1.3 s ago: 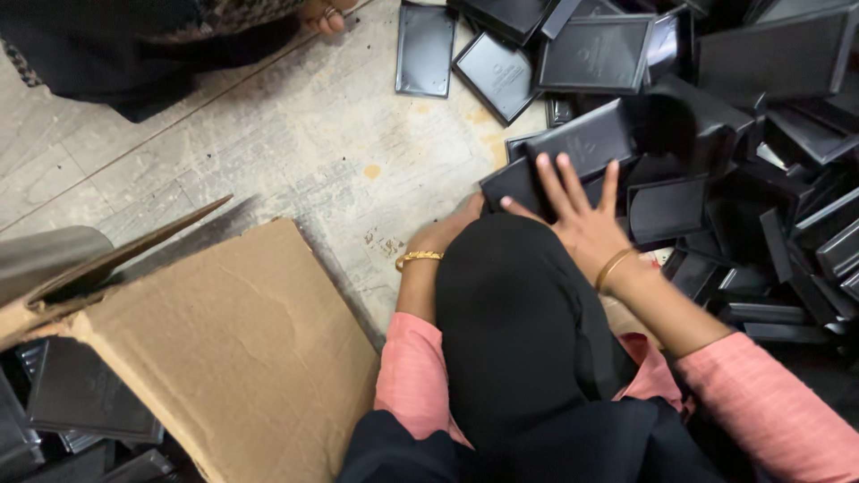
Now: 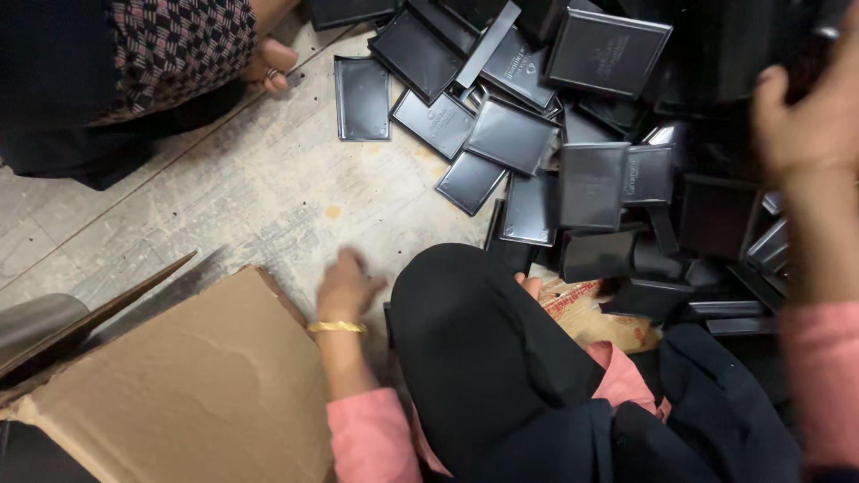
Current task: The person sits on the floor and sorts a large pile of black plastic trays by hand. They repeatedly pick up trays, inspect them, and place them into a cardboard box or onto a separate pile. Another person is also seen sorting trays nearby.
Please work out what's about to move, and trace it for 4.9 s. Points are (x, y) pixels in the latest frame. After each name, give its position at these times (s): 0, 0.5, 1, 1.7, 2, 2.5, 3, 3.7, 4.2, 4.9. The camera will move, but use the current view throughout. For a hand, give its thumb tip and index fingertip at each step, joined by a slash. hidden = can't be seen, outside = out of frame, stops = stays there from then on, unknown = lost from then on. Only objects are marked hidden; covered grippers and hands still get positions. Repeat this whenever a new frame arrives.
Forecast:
black plastic tray: hidden hidden (609, 63) (565, 57) (572, 51) hidden hidden hidden hidden hidden
left hand: (387, 267)/(364, 248) (410, 264)/(402, 263) (565, 112)/(548, 80) (547, 100)/(524, 62) (570, 104)/(526, 50) (591, 122)/(541, 86) (591, 120)/(550, 86) (584, 123)/(547, 79) (613, 172)/(606, 99) (617, 310)/(669, 262)

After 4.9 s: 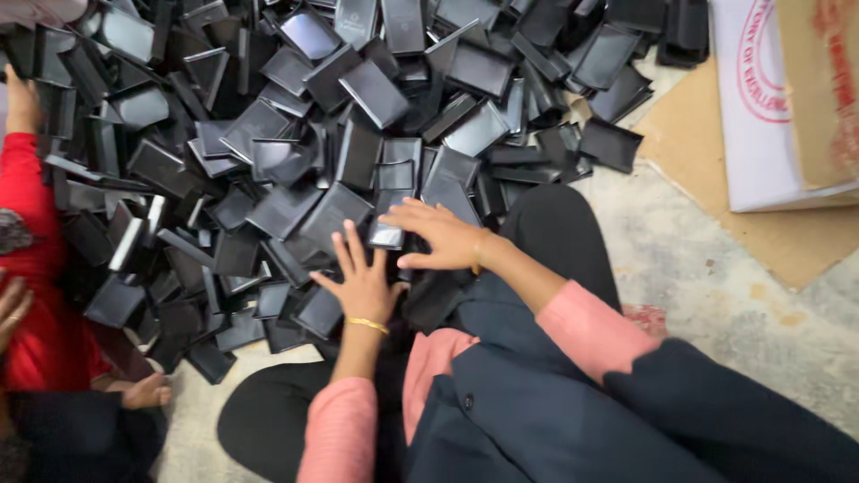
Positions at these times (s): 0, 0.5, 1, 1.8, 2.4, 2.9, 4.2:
black plastic tray: hidden (449, 223) (449, 223) (417, 211) hidden hidden hidden
left hand: (400, 288)/(380, 244) (295, 217)/(227, 171) (457, 229)/(425, 178) (430, 260)/(415, 248) (296, 145)/(285, 118) (427, 280)/(381, 237) (421, 271)/(355, 245)
right hand: (403, 262)/(388, 211) (552, 172)/(578, 138) (502, 137)/(536, 96) (523, 161)/(525, 150) (531, 167)/(546, 188) (506, 154)/(534, 164) (471, 182)/(469, 147)

